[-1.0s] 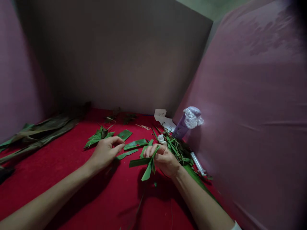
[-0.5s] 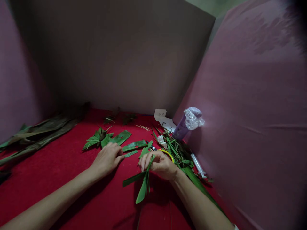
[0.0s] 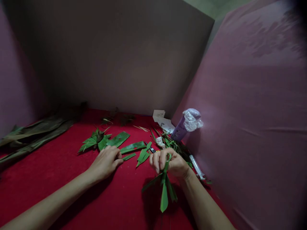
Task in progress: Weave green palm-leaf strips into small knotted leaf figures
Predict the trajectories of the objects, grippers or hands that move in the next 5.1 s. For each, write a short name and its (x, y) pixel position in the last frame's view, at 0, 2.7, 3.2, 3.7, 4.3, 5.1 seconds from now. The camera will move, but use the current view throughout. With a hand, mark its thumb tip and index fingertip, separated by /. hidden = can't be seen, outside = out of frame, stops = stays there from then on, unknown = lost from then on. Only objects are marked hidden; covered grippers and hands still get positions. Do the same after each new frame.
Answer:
woven palm-leaf figure with long stem: (164, 181) (174, 147) (171, 144) (171, 144) (130, 176) (118, 173)
narrow green leaf strip: (128, 157) hidden hidden hidden (124, 159) (111, 157)
right hand: (168, 166)/(163, 169) (183, 144)/(178, 141) (181, 143)/(179, 138) (181, 143)/(177, 138) (138, 166)/(136, 163) (124, 163)/(125, 160)

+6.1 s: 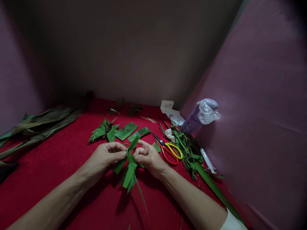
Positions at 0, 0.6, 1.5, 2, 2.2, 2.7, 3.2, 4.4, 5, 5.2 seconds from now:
narrow green leaf strip: (131, 148) (136, 151) (137, 149) (137, 149) (136, 149) (138, 148) (138, 149) (129, 156) (136, 148) (136, 148)
left hand: (129, 153)/(126, 154) (132, 160)/(127, 159) (130, 155)/(127, 158) (130, 155)/(127, 157) (130, 156)/(127, 158) (132, 154)/(128, 157) (133, 154)/(128, 158) (131, 155)/(128, 158) (133, 155)/(130, 159) (132, 155)/(129, 160)
right hand: (134, 159)/(133, 142) (133, 157)/(132, 153) (135, 155)/(134, 150) (135, 156)/(133, 150) (136, 155)/(134, 150) (136, 154)/(135, 151) (136, 152)/(134, 151) (133, 161)/(129, 155) (139, 150)/(138, 154) (138, 150)/(138, 154)

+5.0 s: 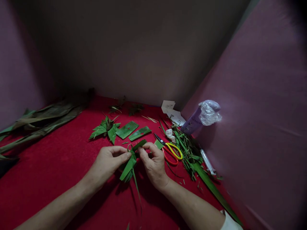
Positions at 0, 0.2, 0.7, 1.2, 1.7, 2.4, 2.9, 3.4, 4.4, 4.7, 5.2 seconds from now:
woven palm-leaf figure with long stem: (129, 166) (129, 166) (129, 165) (128, 162) (129, 164) (131, 166) (131, 169) (130, 179) (127, 172) (127, 169) (127, 163)
narrow green leaf strip: (138, 146) (137, 147) (131, 153) (135, 152) (140, 154) (141, 154) hidden hidden hidden hidden hidden
left hand: (134, 153)/(131, 157) (134, 153)/(130, 158) (133, 151)/(130, 156) (129, 148)/(131, 156) (134, 152)/(132, 156) (134, 155)/(130, 160) (135, 160)/(128, 163) (135, 168)/(128, 172) (135, 155)/(132, 162) (137, 154)/(133, 159) (133, 153)/(129, 159)
right hand: (140, 149)/(139, 152) (140, 149)/(139, 153) (136, 156)/(132, 153) (135, 161)/(130, 153) (135, 157)/(139, 157) (135, 158)/(141, 155) (139, 150)/(137, 157) (134, 165)/(138, 167) (134, 162)/(139, 165) (135, 160)/(139, 163) (144, 145)/(136, 161)

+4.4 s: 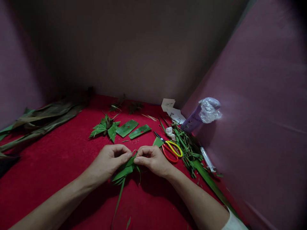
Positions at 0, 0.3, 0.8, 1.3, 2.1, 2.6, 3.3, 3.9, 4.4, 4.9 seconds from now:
woven palm-leaf figure with long stem: (127, 169) (127, 167) (127, 161) (126, 163) (128, 160) (129, 163) (130, 162) (131, 163) (143, 164) (154, 167)
left hand: (135, 153)/(132, 159) (136, 152)/(133, 157) (133, 151)/(129, 157) (135, 153)/(130, 157) (133, 150)/(130, 154) (135, 152)/(131, 158) (135, 152)/(131, 158) (134, 150)/(133, 158) (129, 144)/(133, 152) (134, 153)/(136, 158)
right hand: (133, 160)/(138, 163) (134, 157)/(139, 161) (143, 143)/(135, 159) (131, 156)/(136, 158) (131, 158)/(133, 158) (139, 148)/(136, 154) (136, 154)/(138, 154) (137, 153)/(139, 155) (146, 152)/(145, 152) (150, 153)/(149, 159)

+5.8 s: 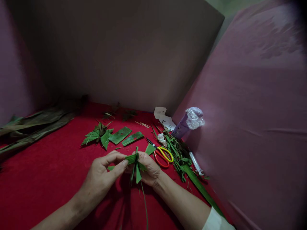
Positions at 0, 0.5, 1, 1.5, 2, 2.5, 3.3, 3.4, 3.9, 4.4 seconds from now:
woven palm-leaf figure with long stem: (135, 166) (131, 165) (125, 170) (124, 173) (123, 172) (124, 170) (123, 168) stops
left hand: (130, 161)/(131, 164) (127, 156)/(123, 168) (130, 161)/(129, 159) (130, 165)/(130, 161) (128, 163)/(126, 156) (131, 159)/(126, 162) (128, 156)/(126, 159) (128, 156)/(126, 160) (128, 158)/(123, 164) (128, 156)/(122, 162)
right hand: (137, 158)/(133, 160) (135, 156)/(130, 159) (128, 159)/(132, 164) (128, 160)/(132, 165) (128, 159)/(130, 164) (129, 160)/(130, 166) (126, 163)/(130, 165) (126, 164)/(130, 166) (126, 163)/(130, 165) (128, 157)/(129, 160)

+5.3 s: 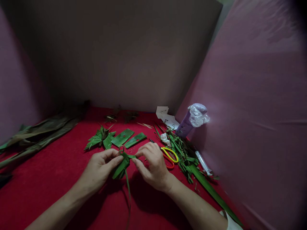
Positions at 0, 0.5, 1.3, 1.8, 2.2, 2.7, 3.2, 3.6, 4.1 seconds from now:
woven palm-leaf figure with long stem: (122, 164) (122, 169) (122, 175) (122, 175) (122, 176) (126, 168) stops
left hand: (125, 156)/(120, 163) (126, 159)/(120, 168) (127, 164)/(122, 169) (128, 164)/(122, 169) (128, 165)/(123, 170) (116, 171)/(127, 172) (110, 183)/(125, 180) (109, 180)/(127, 182) (113, 181)/(128, 178)
right hand: (134, 160)/(136, 159) (136, 158)/(138, 161) (134, 160)/(132, 158) (136, 165)/(134, 167) (137, 163)/(133, 166) (145, 171)/(136, 172) (137, 177)/(138, 174) (136, 181)/(136, 181) (135, 189)/(134, 180)

